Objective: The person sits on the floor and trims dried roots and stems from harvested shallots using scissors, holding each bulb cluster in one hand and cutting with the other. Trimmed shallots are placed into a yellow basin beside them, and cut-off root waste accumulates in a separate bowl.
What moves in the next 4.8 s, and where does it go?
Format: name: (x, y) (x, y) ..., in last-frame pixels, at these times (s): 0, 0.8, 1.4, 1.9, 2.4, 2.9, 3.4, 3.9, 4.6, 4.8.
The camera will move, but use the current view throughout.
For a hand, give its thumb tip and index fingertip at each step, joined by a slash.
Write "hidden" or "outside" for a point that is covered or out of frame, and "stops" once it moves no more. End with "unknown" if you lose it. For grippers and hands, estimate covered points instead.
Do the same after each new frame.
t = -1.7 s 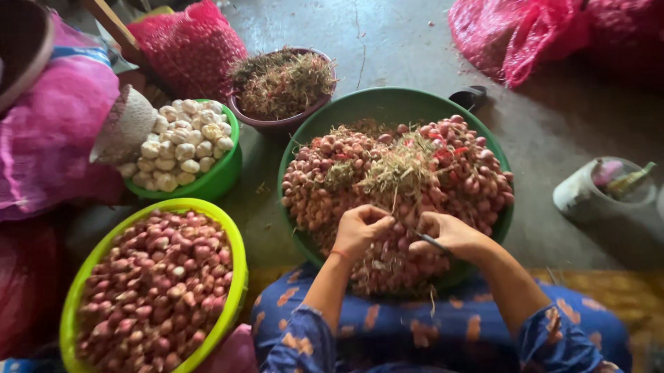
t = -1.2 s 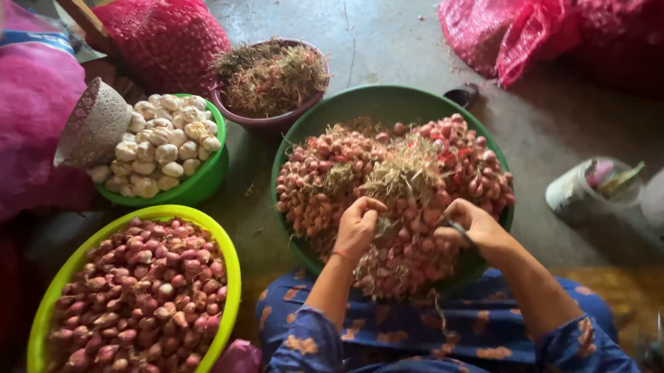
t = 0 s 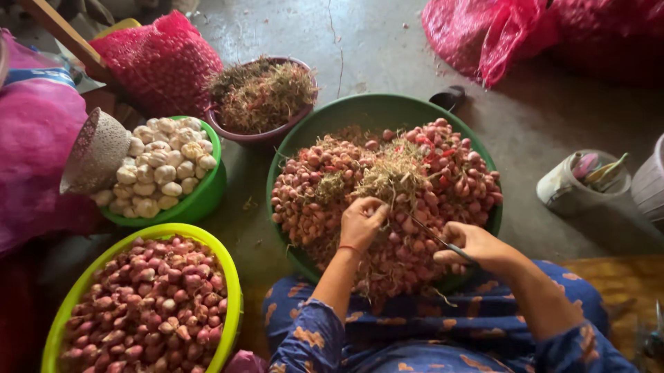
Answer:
dark-handled scissors: (438, 240) (437, 232) (465, 244) (453, 241) (426, 231) (432, 234) (458, 251) (447, 250) (421, 253) (416, 251)
left hand: (387, 210)/(382, 204) (392, 208)/(384, 210) (400, 217)/(394, 213) (407, 225)/(397, 223) (397, 220)/(390, 223) (391, 218)/(390, 220) (410, 235)/(397, 227) (387, 232)/(379, 233) (391, 251)/(384, 243) (394, 249)/(387, 252)
right hand: (436, 256)/(442, 247) (431, 249)/(437, 242) (455, 257)/(461, 245) (454, 260)/(458, 249) (421, 245)/(426, 236) (422, 246)/(431, 236) (454, 269)/(461, 255) (447, 270)/(457, 255) (419, 272)/(425, 251) (411, 267)/(419, 251)

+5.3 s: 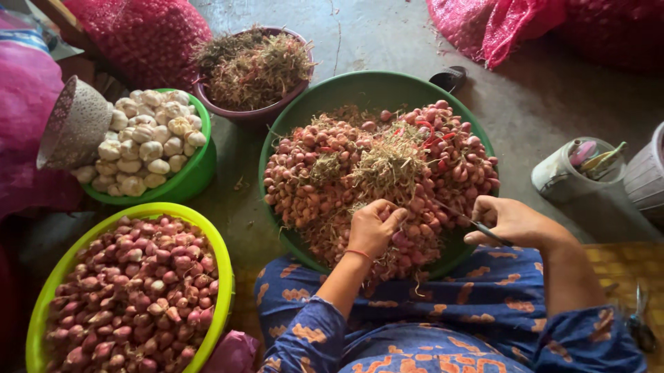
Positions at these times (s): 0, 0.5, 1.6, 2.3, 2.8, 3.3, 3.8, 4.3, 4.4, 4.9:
dark-handled scissors: (469, 221) (465, 216) (426, 220) (420, 218) (447, 229) (428, 228) (422, 221) (427, 232) (422, 220) (298, 236)
handful of shallots: (386, 216) hidden (388, 221) (387, 222) (363, 230) (362, 223) (377, 212) (378, 219) (381, 220) (213, 256)
left hand: (404, 211)/(397, 214) (407, 214)/(396, 210) (395, 212)/(398, 217) (399, 216)/(401, 216) (362, 212)/(369, 215) (377, 220)/(377, 218) (387, 213)/(387, 205) (391, 222)/(390, 214) (394, 224)/(392, 216) (224, 239)/(218, 238)
right hand: (465, 241)/(477, 225) (459, 238)/(470, 220) (433, 240)/(435, 228) (418, 234)/(421, 224) (452, 254)/(460, 234) (422, 244)/(429, 222) (416, 244)/(428, 223) (414, 243)/(425, 228) (416, 238)/(423, 217) (290, 254)/(278, 226)

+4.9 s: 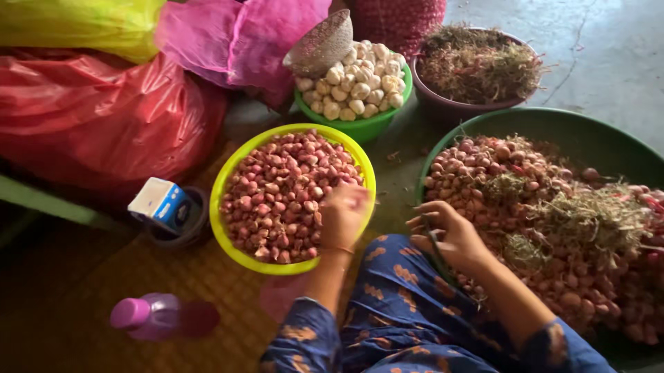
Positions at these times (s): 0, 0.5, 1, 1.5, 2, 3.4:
dark-handled scissors: (428, 230) outside (609, 305) (550, 282) (558, 288) (593, 340)
left hand: (369, 193)/(366, 189) (566, 259)/(561, 257) (547, 250)/(537, 241) (530, 248)/(520, 244) (532, 261)/(525, 255) (530, 277)/(522, 265)
right hand: (413, 241)/(416, 211) (648, 310)/outside (581, 318)/(601, 312) (534, 289)/(537, 282) (537, 287)/(543, 275) (571, 343)/(580, 333)

